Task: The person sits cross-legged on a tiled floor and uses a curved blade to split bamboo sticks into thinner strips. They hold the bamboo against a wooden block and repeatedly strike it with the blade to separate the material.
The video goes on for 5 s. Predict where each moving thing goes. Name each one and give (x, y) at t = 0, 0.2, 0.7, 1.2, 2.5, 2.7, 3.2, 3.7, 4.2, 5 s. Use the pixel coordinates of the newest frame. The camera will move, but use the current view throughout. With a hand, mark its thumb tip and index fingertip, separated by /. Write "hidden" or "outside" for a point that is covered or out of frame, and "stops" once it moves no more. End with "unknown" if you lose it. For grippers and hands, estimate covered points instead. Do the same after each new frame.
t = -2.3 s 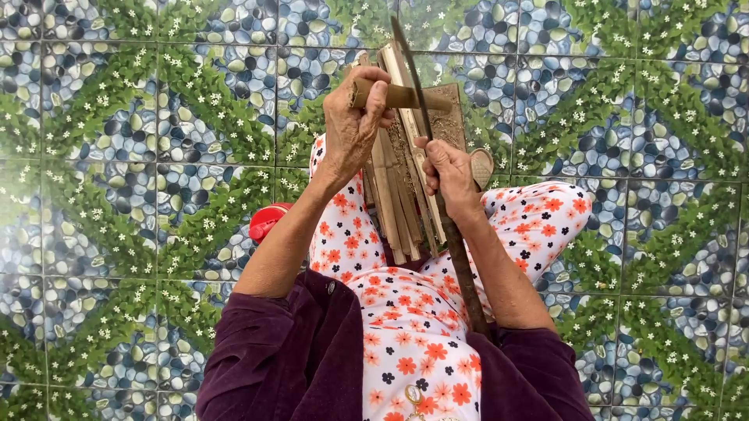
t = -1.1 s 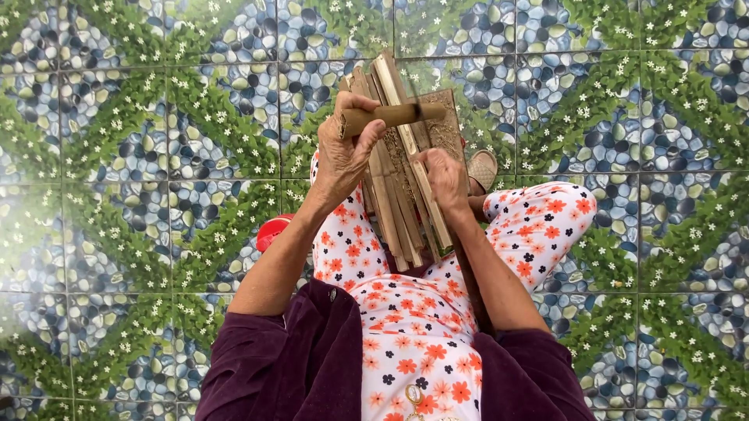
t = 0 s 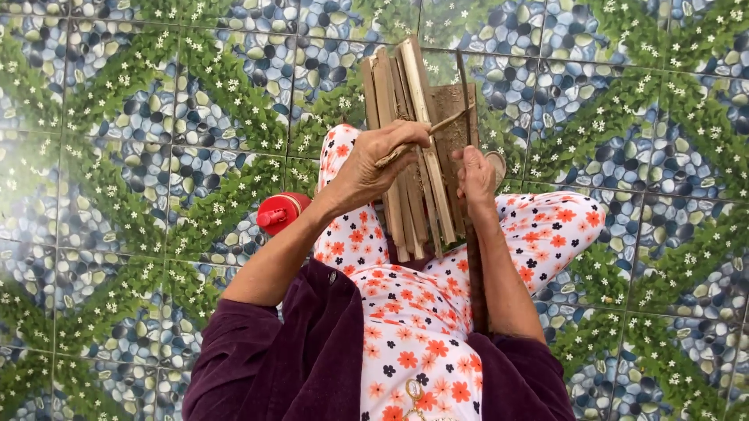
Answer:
long-handled curved billhook: (470, 137) (457, 145) (473, 141) (456, 147) (457, 148) (455, 149) (454, 146) (458, 148) (475, 137) (507, 143)
split bamboo strip: (428, 131) (426, 130) (423, 137) (420, 129) (424, 112) (424, 112) (419, 107) (423, 113) (402, 131) (408, 169)
left hand: (420, 152)/(431, 145) (420, 149)/(429, 139) (425, 153)/(432, 140) (428, 143)/(423, 122) (424, 122)/(408, 107) (423, 121)/(407, 106) (412, 112)/(388, 102) (413, 114)/(395, 110) (364, 140)/(378, 134) (371, 198)/(383, 195)
right hand: (471, 149)/(453, 157) (462, 160)/(442, 165) (475, 152)/(457, 160) (461, 160)/(441, 163) (458, 161)/(441, 165) (460, 162)/(442, 166) (458, 159)/(443, 165) (461, 160)/(449, 164) (477, 151)/(462, 152) (517, 149)/(480, 147)

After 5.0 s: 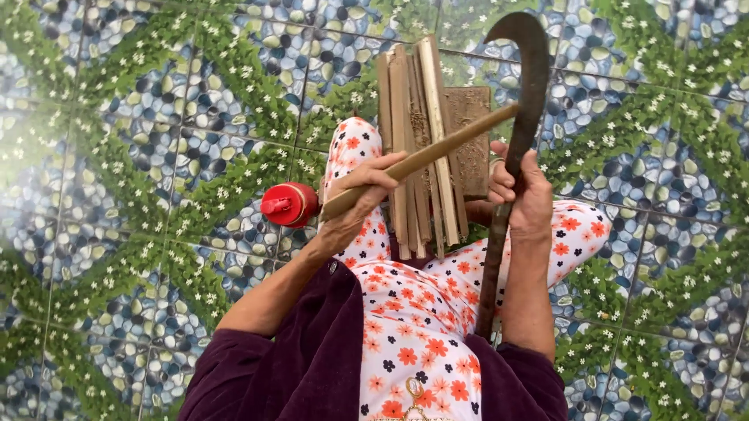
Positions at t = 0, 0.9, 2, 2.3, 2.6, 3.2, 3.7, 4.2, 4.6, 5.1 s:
long-handled curved billhook: (521, 143) (503, 141) (465, 147) (534, 100) (598, 85) (490, 135) (459, 151) (492, 125) (581, 76) (497, 111)
split bamboo strip: (421, 159) (460, 164) (453, 127) (445, 145) (445, 151) (455, 132) (454, 121) (463, 123) (446, 144) (449, 132)
left hand: (381, 185)/(393, 184) (429, 201)/(430, 189) (417, 168)/(420, 174) (412, 181)/(414, 189) (414, 188)/(408, 200) (424, 167)/(427, 180) (429, 159)/(426, 172) (425, 164)/(424, 169) (413, 183)/(410, 189) (421, 166)/(421, 170)
right hand: (531, 149)/(493, 145) (517, 147)/(488, 164) (474, 171)/(473, 150) (535, 122)/(534, 104) (595, 105)/(607, 84) (487, 157)/(498, 131) (464, 169)/(473, 140) (489, 145)/(500, 124) (578, 94)/(581, 80) (499, 130)/(504, 113)

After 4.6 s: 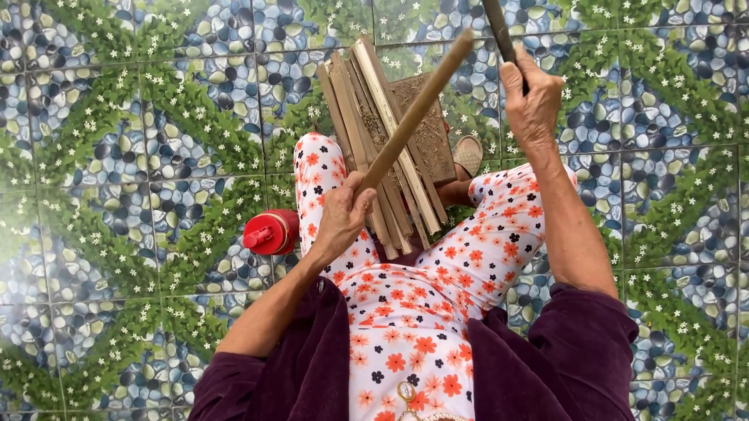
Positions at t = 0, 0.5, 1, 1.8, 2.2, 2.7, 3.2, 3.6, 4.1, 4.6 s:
long-handled curved billhook: (506, 47) (437, 99) (413, 140) (403, 152) (484, 61) (439, 97) (405, 148) (393, 166) (466, 62) (428, 131)
split bamboo strip: (397, 143) (397, 130) (401, 113) (394, 121) (380, 147) (387, 141) (403, 114) (394, 119) (387, 157) (387, 135)
left hand: (374, 188)/(375, 194) (379, 170)/(381, 172) (385, 154)/(390, 153) (377, 159)/(384, 173) (361, 187)/(368, 166) (366, 178)/(376, 164) (388, 160)/(395, 165) (383, 168)/(391, 169) (364, 207)/(366, 174) (374, 183)/(377, 155)
right hand: (506, 65)/(507, 50) (443, 117)/(445, 99) (422, 153)/(423, 132) (413, 167)/(414, 143) (486, 79)/(492, 60) (444, 116)/(445, 99) (413, 165)/(414, 140) (406, 183)/(404, 151) (472, 78)/(469, 64) (431, 150)/(432, 126)

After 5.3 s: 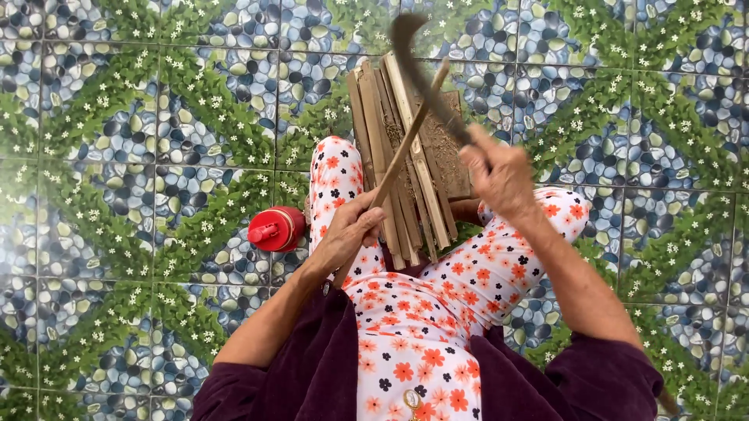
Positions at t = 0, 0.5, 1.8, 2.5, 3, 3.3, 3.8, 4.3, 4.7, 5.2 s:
long-handled curved billhook: (458, 129) (493, 106) (461, 131) (458, 131) (417, 192) (488, 114) (423, 189) (464, 121) (412, 199) (439, 164)
split bamboo strip: (394, 168) (397, 177) (396, 186) (392, 185) (388, 170) (389, 194) (393, 161) (394, 172) (389, 162) (398, 176)
left hand: (379, 209)/(389, 188) (374, 222)/(376, 194) (379, 222)/(388, 225) (373, 212)/(384, 228) (373, 194)/(385, 210) (368, 217)/(378, 233) (375, 190)/(386, 201) (375, 201)/(388, 212) (376, 183)/(389, 190) (389, 194)/(400, 178)
right hand: (464, 148)/(463, 133) (490, 122)/(495, 101) (466, 148)/(468, 133) (461, 151)/(465, 131) (424, 206)/(423, 186) (491, 130)/(492, 119) (432, 202)/(431, 174) (465, 144)/(468, 124) (422, 215)/(420, 191) (442, 183)/(442, 162)

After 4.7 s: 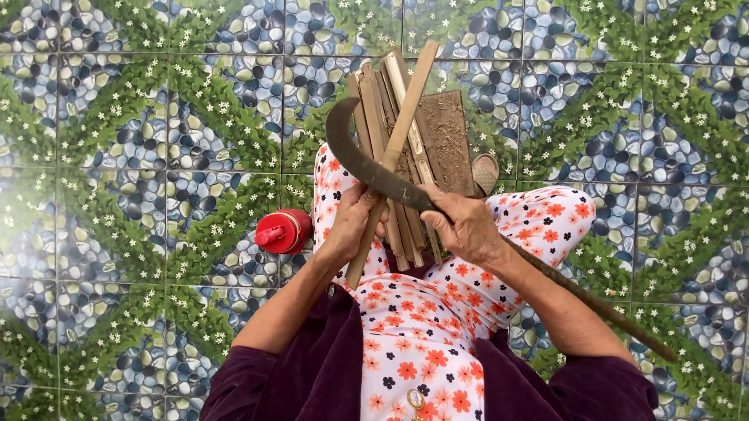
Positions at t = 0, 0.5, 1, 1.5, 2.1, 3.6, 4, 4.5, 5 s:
long-handled curved billhook: (413, 198) (440, 163) (461, 123) (473, 110) (456, 153) (480, 120) (436, 186) (471, 145) (509, 109)
split bamboo strip: (390, 161) (399, 175) (404, 190) (399, 200) (411, 179) (400, 197) (408, 168) (411, 178) (400, 194)
left hand: (376, 183)/(390, 189) (390, 193)/(402, 177) (395, 213)/(410, 193) (391, 224)/(407, 203) (394, 202)/(412, 200) (389, 212)/(398, 225) (391, 188)/(394, 176) (399, 199)/(410, 181) (383, 216)/(401, 210)
right hand: (423, 214)/(421, 190) (443, 181)/(443, 160) (464, 139)/(466, 120) (476, 130)/(481, 111) (461, 174)/(466, 148) (482, 141)/(488, 120) (439, 203)/(440, 180) (477, 163)/(472, 146) (509, 127)/(510, 109)

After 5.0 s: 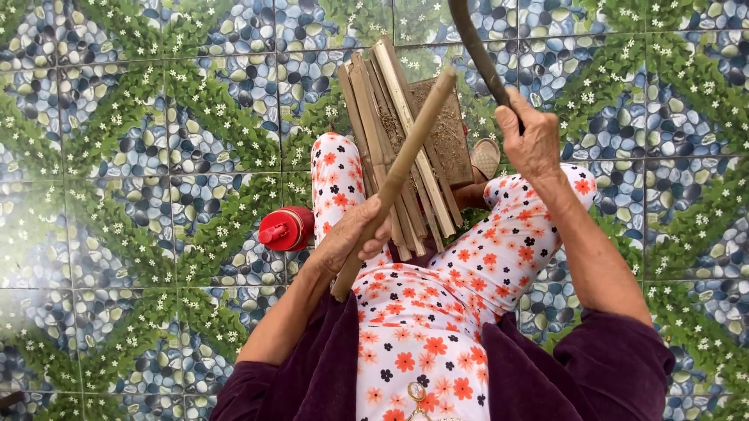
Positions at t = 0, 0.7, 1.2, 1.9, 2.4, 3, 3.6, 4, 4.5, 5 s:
long-handled curved billhook: (499, 91) (484, 105) (497, 110) (513, 121) (491, 141) (478, 149) (417, 129) (443, 136) (451, 127) (442, 129)
split bamboo strip: (393, 184) (389, 181) (394, 187) (392, 173) (392, 73) (377, 90) (382, 93) (388, 95) stops
left hand: (377, 206)/(395, 200) (377, 195)/(398, 196) (380, 201)/(397, 209) (381, 205)/(394, 203) (420, 98)/(422, 85) (347, 76)/(342, 52) (355, 79)/(355, 75) (365, 82)/(363, 77) (370, 96)/(369, 88) (379, 98)/(365, 83)
right hand: (499, 109)/(500, 91) (486, 122)/(485, 106) (498, 128)/(497, 113) (515, 128)/(497, 130) (505, 135)/(472, 137) (488, 150)/(461, 141) (421, 148)/(416, 130) (444, 152)/(440, 152) (448, 140)/(445, 147) (440, 141)/(440, 147)

